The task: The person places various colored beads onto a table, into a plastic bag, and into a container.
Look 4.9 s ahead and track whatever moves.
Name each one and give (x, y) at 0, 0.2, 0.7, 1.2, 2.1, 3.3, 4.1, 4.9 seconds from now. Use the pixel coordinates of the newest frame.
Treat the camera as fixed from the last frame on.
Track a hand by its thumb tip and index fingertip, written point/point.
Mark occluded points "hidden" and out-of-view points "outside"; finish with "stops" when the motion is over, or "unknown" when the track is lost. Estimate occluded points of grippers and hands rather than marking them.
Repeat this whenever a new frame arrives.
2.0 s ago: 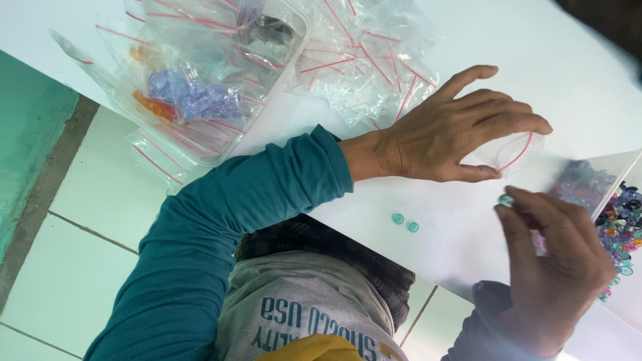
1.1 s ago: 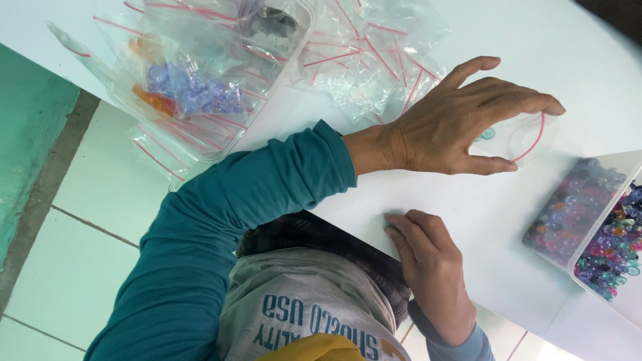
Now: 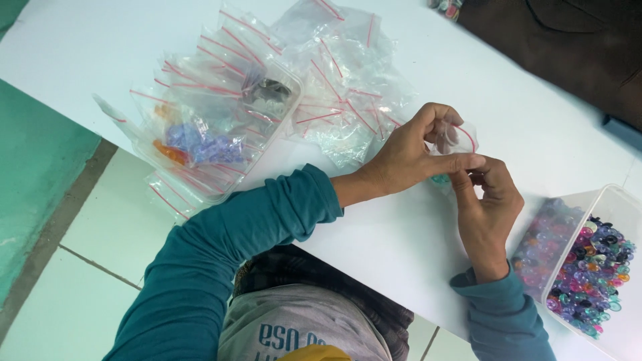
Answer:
clear zip bag with red seal: (453, 150) (478, 147) (486, 154) (483, 168) (464, 171) (456, 179) (393, 112) (317, 102)
left hand: (475, 165)/(459, 127) (474, 161)/(472, 111) (466, 179)/(475, 142) (459, 182)/(474, 148) (456, 154)/(462, 147) (473, 168)/(475, 165) (248, 190)/(235, 171) (292, 217)/(295, 207)
right hand: (456, 166)/(463, 165) (486, 160)/(477, 158) (485, 164)/(478, 172) (472, 169)/(469, 174) (465, 165)/(462, 167) (493, 172)/(485, 180) (412, 102)/(411, 103) (438, 202)/(448, 162)

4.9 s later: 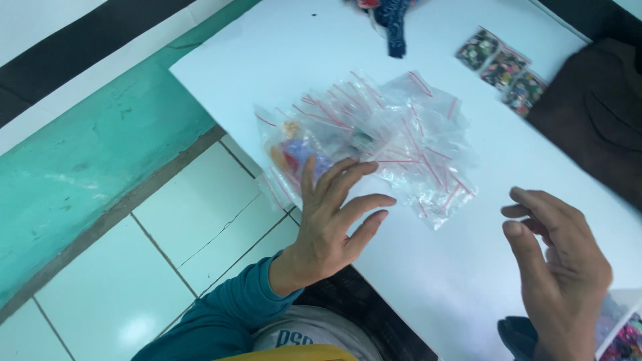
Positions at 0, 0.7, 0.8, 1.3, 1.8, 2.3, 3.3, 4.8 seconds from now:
clear zip bag with red seal: (393, 138) (335, 118) stops
pink bead: hidden hidden hidden hidden hidden hidden (573, 240) (508, 223)
pink bead: hidden hidden hidden hidden hidden hidden (602, 284) (528, 233)
left hand: (385, 211)/(390, 203) (587, 334)/(619, 317) (574, 339)/(616, 314) (605, 325)/(635, 338) (625, 329)/outside (640, 318)/outside (575, 239)/(567, 237) (624, 301)/(620, 310)
right hand: (510, 223)/(521, 194) outside outside outside outside outside (615, 291)/(614, 282) outside

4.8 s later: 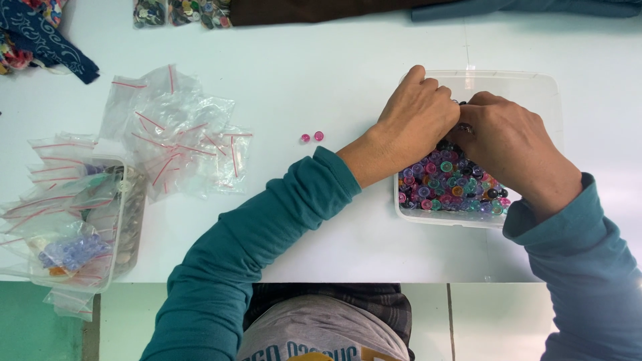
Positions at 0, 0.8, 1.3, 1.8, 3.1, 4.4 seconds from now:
pink bead: hidden (330, 147) (316, 155) (305, 162) stops
pink bead: hidden (362, 155) (320, 160) hidden (319, 161) (319, 161)
left hand: (433, 117)/(433, 129) (329, 143)/(323, 147) (309, 166)/(306, 155) (378, 133)/(393, 151) (302, 188)/(297, 185) (417, 154)/(420, 168)
right hand: (449, 131)/(460, 134) (365, 158)/(361, 147) (326, 164)/(322, 156) (448, 156)/(444, 159) (324, 188)/(322, 182) (446, 158)/(462, 169)

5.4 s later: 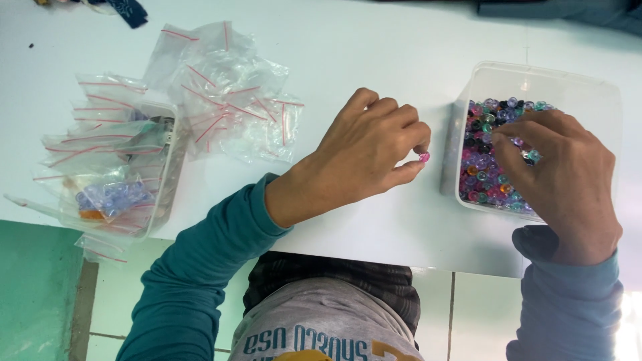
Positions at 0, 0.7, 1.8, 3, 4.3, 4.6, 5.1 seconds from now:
pink bead: (424, 156) (345, 184) hidden (351, 185) stops
pink bead: hidden hidden hidden (428, 74) hidden (345, 99) (345, 99)
pink bead: hidden hidden hidden (471, 109) hidden (362, 100) (362, 100)
clear zip bag with red seal: hidden hidden hidden hidden (296, 97) (302, 59) (341, 51)
left hand: (420, 155)/(412, 151) (339, 189)/(338, 176) (436, 150)/(436, 167) (433, 76)/(427, 68) (272, 76)/(274, 68) (280, 72)/(263, 28) (342, 55)/(333, 61)
right hand: (504, 137)/(498, 134) (472, 154)/(471, 148) (515, 160)/(504, 147) (475, 114)/(479, 105) (303, 103)/(305, 97) (324, 61)/(329, 62) (363, 48)/(365, 37)

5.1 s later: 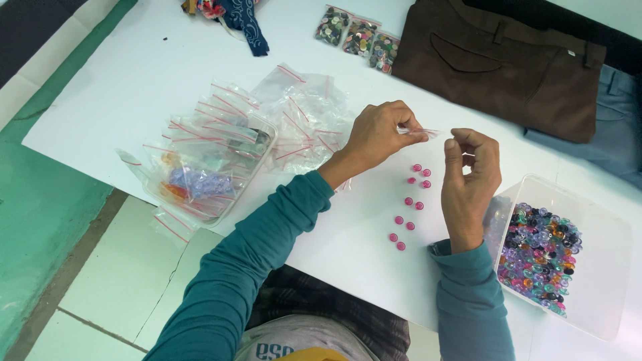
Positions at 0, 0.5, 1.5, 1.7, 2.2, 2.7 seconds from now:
pink bead: (426, 172) (426, 172) (426, 172) (431, 165) (444, 143) (412, 142)
clear zip bag with red seal: (425, 133) (415, 149) stops
left hand: (426, 136)/(415, 137) (420, 149)/(411, 147) (419, 172)/(427, 131) (419, 172)/(426, 131) (419, 175)/(427, 135) (418, 174)/(424, 136)
right hand: (453, 139)/(456, 132) (408, 153)/(414, 151) (435, 160)/(437, 148) (422, 174)/(424, 166) (444, 147)/(447, 133) (439, 152)/(440, 146)

